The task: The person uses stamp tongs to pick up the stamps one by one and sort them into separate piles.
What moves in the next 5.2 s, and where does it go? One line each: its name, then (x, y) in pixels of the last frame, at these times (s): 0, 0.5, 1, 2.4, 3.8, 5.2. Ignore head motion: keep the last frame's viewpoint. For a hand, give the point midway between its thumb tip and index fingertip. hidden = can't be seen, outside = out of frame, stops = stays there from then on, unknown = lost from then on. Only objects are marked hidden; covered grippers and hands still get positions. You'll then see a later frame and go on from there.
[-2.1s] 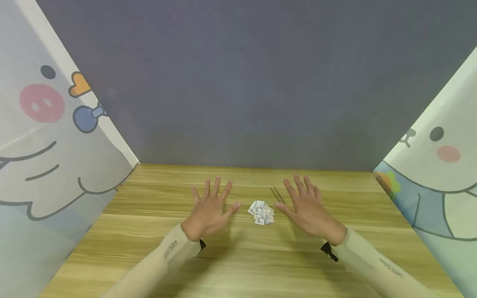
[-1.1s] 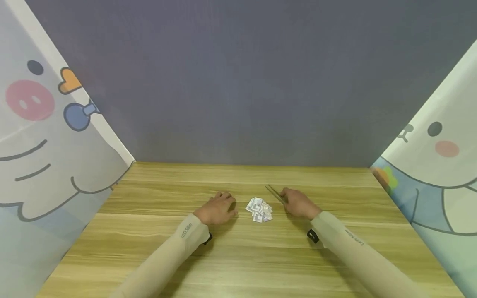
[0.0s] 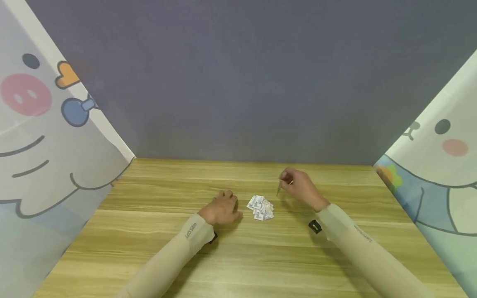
metal stamp tongs: (281, 183) (287, 185) (283, 181) (284, 180) (322, 178) (298, 187)
white stamp with blue print: hidden hidden hidden (264, 194) (305, 193) hidden
left hand: (238, 216) (240, 208) (252, 206) (254, 214) stops
right hand: (281, 184) (280, 194) (275, 188) (276, 185) (318, 183) (289, 195)

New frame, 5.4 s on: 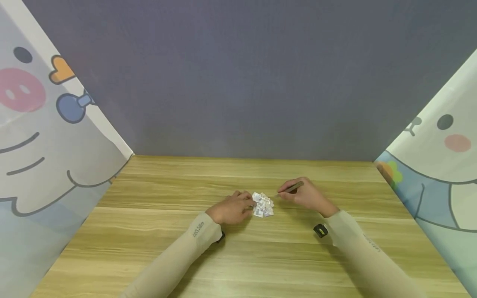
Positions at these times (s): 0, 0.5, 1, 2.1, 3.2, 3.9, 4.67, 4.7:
metal stamp tongs: (288, 190) (279, 187) (277, 186) (277, 185) (290, 176) (324, 172) (328, 179) (328, 179)
white stamp with blue print: hidden hidden hidden hidden (272, 190) (302, 183) (309, 190) (309, 190)
right hand: (280, 197) (271, 194) (270, 193) (270, 191) (281, 181) (316, 175) (322, 183) (322, 182)

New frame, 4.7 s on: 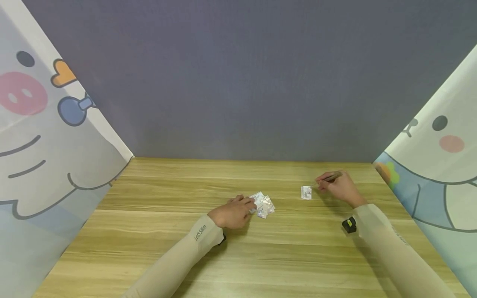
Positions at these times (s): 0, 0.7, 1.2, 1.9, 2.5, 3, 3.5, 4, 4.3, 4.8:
metal stamp tongs: (327, 180) (312, 181) (298, 192) (284, 194) (283, 193) (284, 190) (292, 185) (291, 184) (290, 182) (285, 179)
pale pinkish stamp: hidden hidden hidden hidden hidden hidden (272, 197) (270, 196) (268, 193) (264, 191)
left hand: (253, 215) (256, 214) (258, 211) (259, 216) (260, 215) (259, 214) (259, 215) (260, 216) (256, 213) (246, 208)
right hand: (322, 183) (304, 186) (290, 199) (277, 201) (275, 201) (276, 198) (284, 191) (282, 191) (281, 188) (276, 185)

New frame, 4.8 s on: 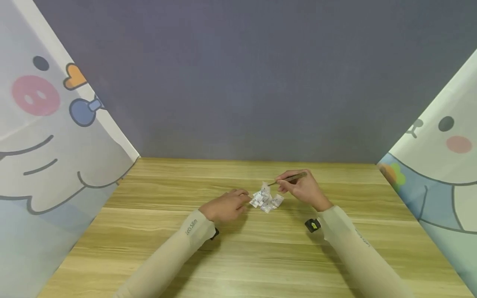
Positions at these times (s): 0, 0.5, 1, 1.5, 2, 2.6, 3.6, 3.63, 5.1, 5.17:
metal stamp tongs: (287, 179) (274, 180) (262, 177) (242, 179) (230, 184) (249, 177) (277, 187) (277, 187) (282, 178) (282, 177)
pale pinkish stamp: (265, 190) (254, 191) (244, 191) (226, 195) (218, 200) stops
left hand: (248, 207) (239, 205) (226, 203) (211, 200) (205, 199) (221, 200) (254, 210) stops
right hand: (278, 184) (265, 185) (253, 184) (233, 186) (222, 192) (240, 184) (269, 193) (269, 194) (272, 183) (273, 183)

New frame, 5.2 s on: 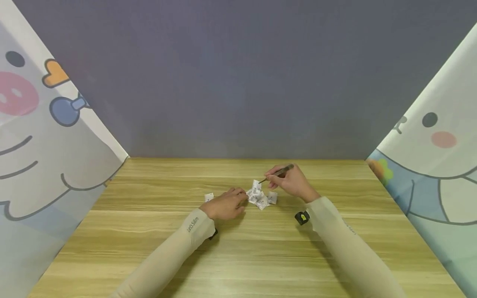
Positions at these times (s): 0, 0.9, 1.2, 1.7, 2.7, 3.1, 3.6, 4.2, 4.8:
metal stamp tongs: (276, 174) (311, 175) (318, 172) (319, 176) (293, 186) (290, 183) (290, 183) (290, 183) (292, 179)
white stamp with dark print: (256, 188) (291, 189) (301, 187) stops
left hand: (246, 207) (255, 203) (255, 203) (253, 202) (257, 209) (266, 210) (267, 211) unknown
right hand: (267, 180) (302, 180) (311, 177) (314, 181) (285, 192) (283, 190) (283, 190) (283, 189) (284, 186)

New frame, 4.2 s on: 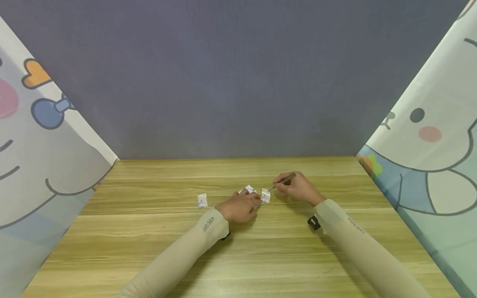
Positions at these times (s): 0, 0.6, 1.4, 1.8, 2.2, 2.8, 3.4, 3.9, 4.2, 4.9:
metal stamp tongs: (282, 181) (285, 178) (273, 179) (260, 180) (243, 181) (223, 184) (226, 180) (251, 174) (266, 176) (267, 181)
pale pinkish stamp: (266, 195) (266, 191) (255, 193) (243, 194) (227, 197) (206, 203) (202, 199) stops
right hand: (276, 188) (276, 184) (264, 186) (251, 189) (234, 190) (214, 193) (219, 189) (243, 180) (259, 184) (260, 188)

